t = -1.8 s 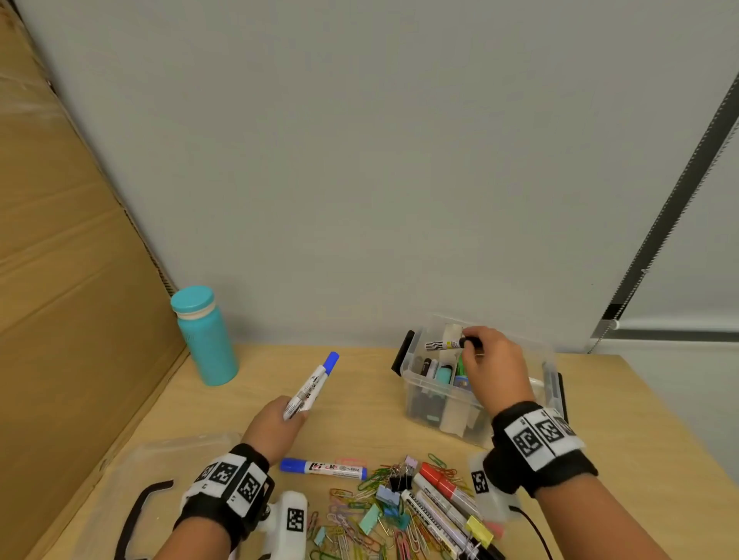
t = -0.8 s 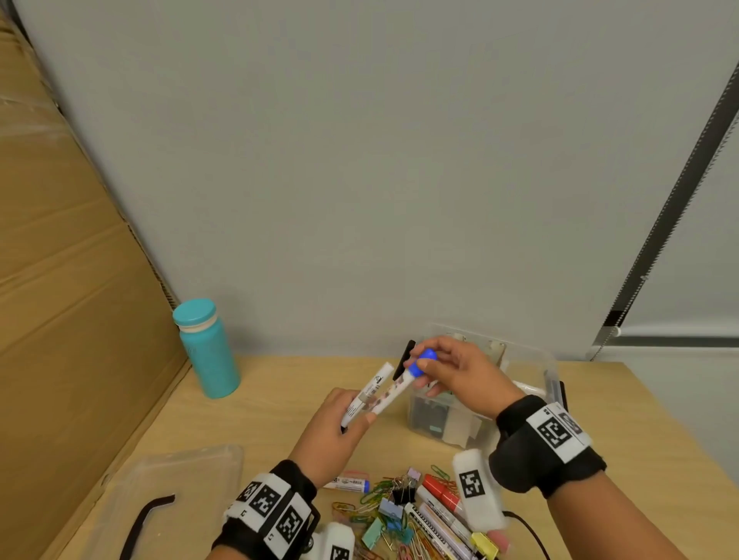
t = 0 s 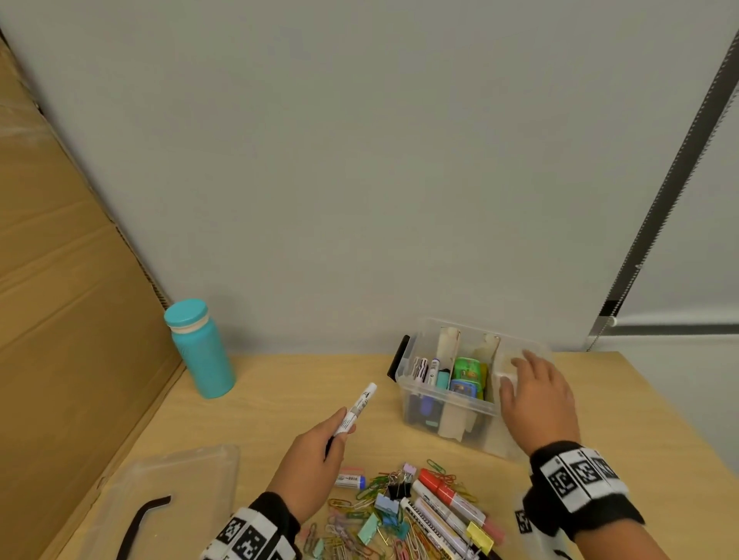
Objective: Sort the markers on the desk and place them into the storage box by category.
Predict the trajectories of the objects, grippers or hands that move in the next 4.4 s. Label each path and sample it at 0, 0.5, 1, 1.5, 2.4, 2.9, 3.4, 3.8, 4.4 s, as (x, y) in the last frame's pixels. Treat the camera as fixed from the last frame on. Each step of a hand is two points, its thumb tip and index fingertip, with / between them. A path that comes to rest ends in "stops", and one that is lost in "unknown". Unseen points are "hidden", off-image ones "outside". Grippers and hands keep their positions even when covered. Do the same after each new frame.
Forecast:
slim white marker: (356, 410) (443, 353) hidden hidden hidden hidden hidden hidden hidden
blue whiteboard marker: (349, 480) (349, 480) (349, 480) (347, 489) (183, 475) (218, 450) (302, 434) (303, 439) (423, 375)
black whiteboard marker: hidden (245, 536) (245, 536) (236, 555) outside (324, 444) (434, 351) (427, 369) hidden
left hand: (345, 430)/(350, 400) (433, 375)/(430, 357) (404, 386)/(407, 358) (308, 478)/(325, 465) (199, 466)/(200, 459) (226, 457)/(231, 440) (299, 445)/(306, 422) (296, 452)/(305, 428) (395, 391)/(396, 362)
right hand: (504, 379)/(514, 359) (520, 390)/(540, 369) (518, 392)/(537, 371) (518, 398)/(526, 381) outside/(239, 540) (314, 452)/(320, 417) (434, 349)/(425, 338) (447, 373)/(428, 362) (519, 396)/(544, 370)

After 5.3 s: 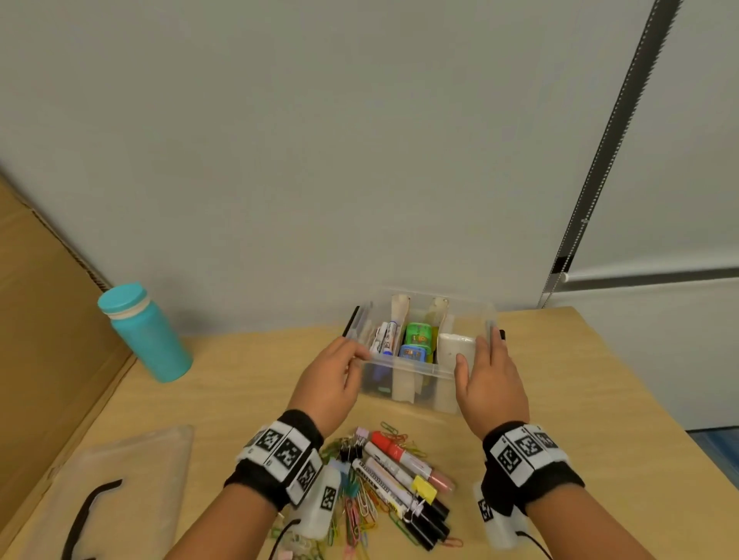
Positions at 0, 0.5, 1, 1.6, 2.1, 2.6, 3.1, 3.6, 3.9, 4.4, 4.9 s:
red-capped marker: (410, 461) (410, 461) (409, 460) (404, 456) (405, 456) (410, 421) (401, 282) (396, 304) (385, 320) (380, 334) (380, 334)
slim white marker with black cap: hidden hidden hidden (394, 479) (385, 464) (396, 456) (388, 309) hidden hidden hidden hidden
black marker with yellow label: hidden hidden hidden (395, 507) (353, 483) (333, 462) (313, 442) (301, 435) (308, 434) (301, 406) (384, 309)
black marker with yellow label: hidden hidden hidden (389, 521) (349, 494) (331, 473) (314, 453) (302, 447) (308, 445) (309, 416) (288, 374)
left hand: (359, 358)/(374, 356) (388, 495)/(406, 467) (380, 502)/(397, 479) (367, 485)/(381, 476) (318, 468)/(338, 452) (301, 454)/(318, 437) (286, 445)/(296, 439) (275, 440)/(285, 434) (281, 438)/(291, 432) (286, 428)/(292, 426) (274, 401)/(286, 367)
right hand: (462, 358)/(480, 337) (432, 452)/(425, 440) (430, 512)/(416, 457) (421, 492)/(419, 466) (422, 502)/(424, 471) (438, 451)/(434, 443) (412, 312)/(424, 316) (395, 315)/(405, 308) (391, 302)/(394, 306) (376, 343)/(365, 340) (387, 307)/(388, 300)

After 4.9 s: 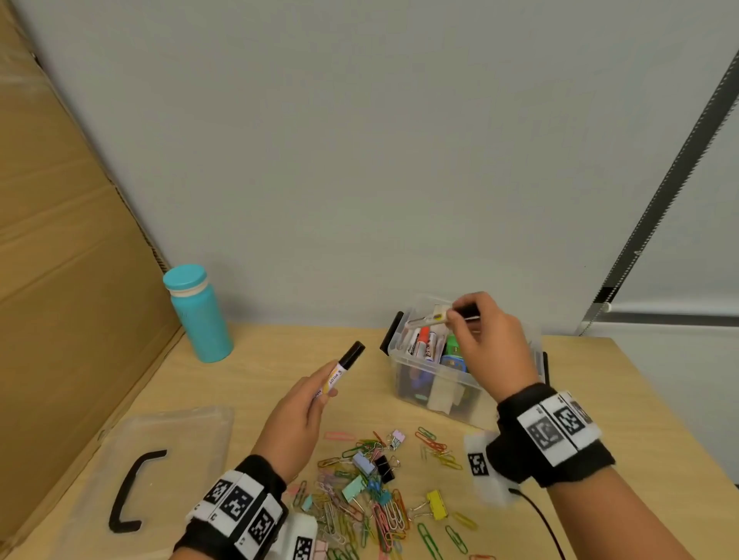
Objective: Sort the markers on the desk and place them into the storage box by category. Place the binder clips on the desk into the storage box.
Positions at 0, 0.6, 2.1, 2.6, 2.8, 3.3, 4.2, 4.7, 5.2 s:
black marker with yellow label: (445, 316) (433, 346) hidden hidden hidden hidden hidden hidden hidden
black marker with yellow label: (342, 368) (352, 390) hidden hidden hidden hidden hidden hidden hidden
small black binder clip: (383, 469) (383, 469) (383, 469) (383, 469) (383, 469) (391, 485) (414, 435) hidden hidden
pale blue binder clip: (364, 464) (364, 464) (364, 464) (364, 464) (364, 464) (366, 469) (333, 441) hidden hidden
small lilac binder clip: (397, 439) (397, 439) (397, 439) (397, 439) (397, 439) (397, 439) (397, 439) (396, 437) (418, 458)
left hand: (326, 393)/(341, 361) (344, 396)/(357, 382) (424, 349)/(430, 342) (408, 334)/(423, 317) (363, 419)/(376, 407) (344, 469)/(372, 460) (336, 447)/(335, 439) (340, 467)/(347, 469) (348, 506)/(365, 480)
right hand: (448, 315)/(449, 308) (475, 355)/(481, 336) (494, 374)/(519, 361) (495, 376)/(518, 362) (454, 402)/(459, 368) (395, 460)/(393, 466) (415, 441)/(416, 437) (395, 439)/(391, 426) (407, 458)/(412, 456)

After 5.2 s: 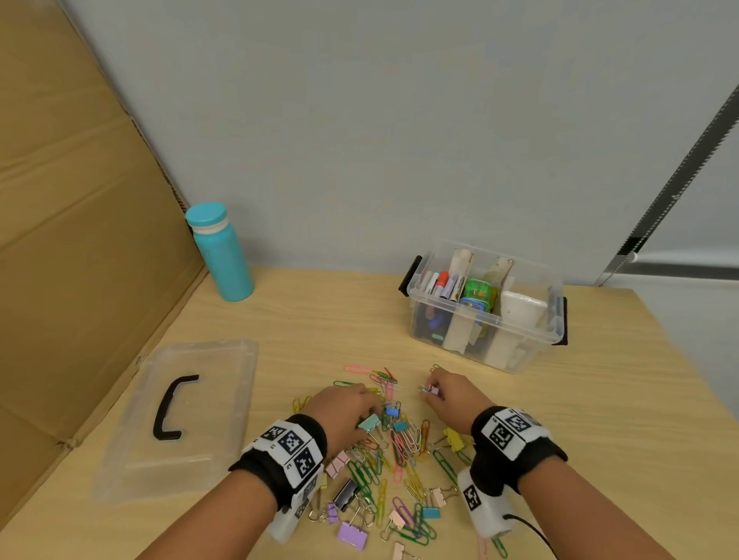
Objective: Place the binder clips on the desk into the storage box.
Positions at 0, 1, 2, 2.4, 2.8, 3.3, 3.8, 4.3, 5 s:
clear plastic storage box: (484, 309) (484, 309) (436, 324) (441, 319) (424, 318) stops
small lilac binder clip: (433, 390) (524, 280) hidden hidden hidden hidden hidden hidden hidden
small blue binder clip: (391, 411) (391, 411) (391, 411) (391, 411) (391, 411) (391, 411) (387, 418) (326, 383) hidden
bright yellow binder clip: (454, 439) (454, 439) (454, 439) (454, 439) (454, 439) (454, 439) (456, 439) (457, 423) hidden
small teal binder clip: (401, 426) (401, 426) (401, 426) (401, 426) (401, 426) (401, 426) (401, 426) (401, 426) (406, 407)
left hand: (367, 427)/(383, 406) (359, 377)/(364, 381) (452, 260)/(451, 266) (488, 282)/(473, 268) (456, 261)/(465, 262) (380, 414)/(404, 394) (388, 418)/(393, 412) (333, 387)/(342, 388) (339, 456)/(338, 449)
right hand: (423, 389)/(427, 388) (519, 277)/(524, 264) (486, 319)/(499, 282) (485, 320)/(501, 284) (486, 321)/(500, 286) (481, 398)/(472, 372) (462, 441)/(442, 411) (448, 412)/(443, 409) (407, 412)/(405, 407)

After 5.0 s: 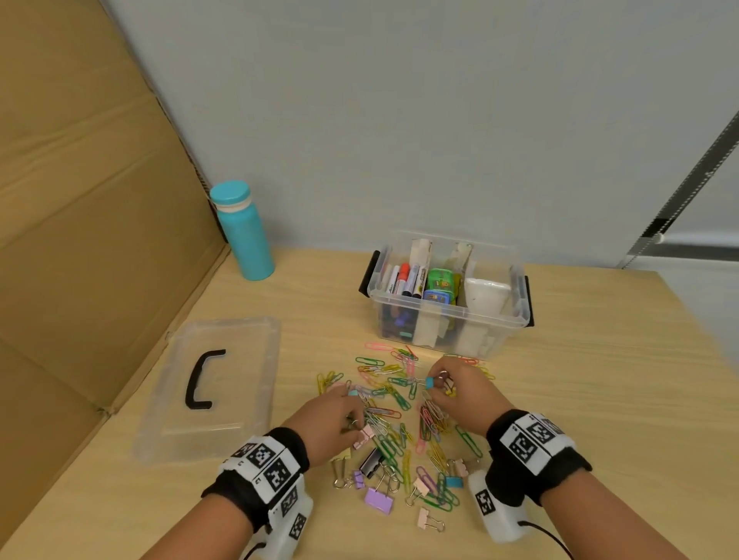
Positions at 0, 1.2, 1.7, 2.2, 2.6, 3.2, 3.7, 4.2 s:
large pink binder clip: (364, 436) (447, 291) hidden hidden hidden hidden hidden hidden
small light blue binder clip: (353, 394) (353, 394) (353, 394) (353, 394) (353, 396) (343, 402) (327, 400) hidden
large black binder clip: (371, 462) (371, 462) (371, 462) (371, 462) (371, 462) (384, 437) (407, 409) hidden
left hand: (364, 427)/(363, 421) (441, 287)/(437, 295) (487, 263)/(477, 257) (387, 307)/(401, 307) (344, 398)/(369, 386) (342, 404)/(355, 390) (332, 405)/(337, 399) (318, 420)/(327, 429)
right hand: (429, 387)/(428, 382) (513, 302)/(523, 276) (513, 297)/(524, 267) (512, 301)/(521, 276) (398, 409)/(394, 410) (382, 449)/(374, 427) (408, 417)/(402, 404) (386, 532)/(365, 482)

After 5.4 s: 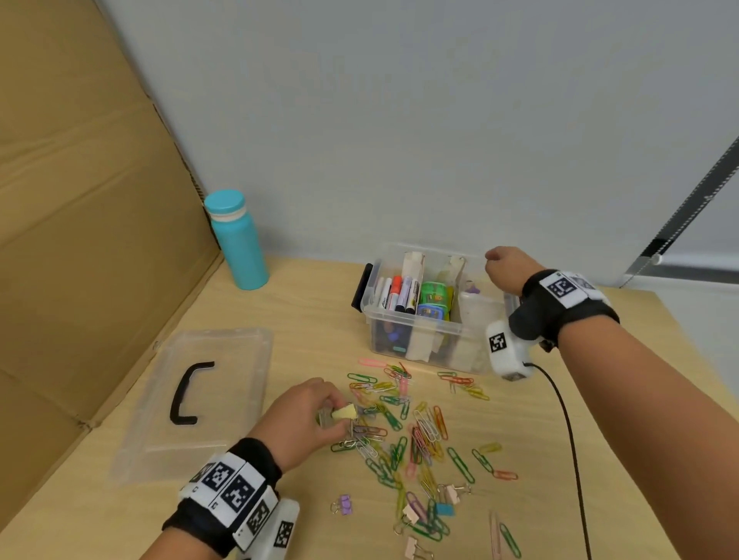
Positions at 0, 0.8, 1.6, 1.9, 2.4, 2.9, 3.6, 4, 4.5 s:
pale yellow binder clip: (343, 412) (487, 277) hidden hidden hidden hidden hidden hidden hidden
small purple binder clip: (344, 505) (344, 505) (344, 505) (345, 501) (346, 490) hidden hidden hidden hidden
small pale pink binder clip: (410, 514) (410, 514) (410, 514) (411, 517) (405, 508) (453, 456) (488, 463) hidden hidden
small peach binder clip: (412, 547) (412, 547) (412, 547) (412, 547) (412, 547) (412, 547) (407, 507) (420, 491) hidden
left hand: (352, 424)/(347, 410) (491, 276)/(478, 265) (393, 440)/(393, 433) (360, 535)/(366, 481) (356, 502)/(368, 486) (401, 504)/(409, 507) (415, 519)/(416, 501) (426, 488)/(431, 493) (431, 483)/(420, 495)
right hand: (491, 266)/(490, 255) (512, 324)/(509, 295) (466, 372)/(461, 350) (416, 526)/(413, 510) (408, 511)/(391, 489) (458, 454)/(439, 454) (484, 439)/(473, 441) (452, 500)/(449, 481) (514, 446)/(506, 456)

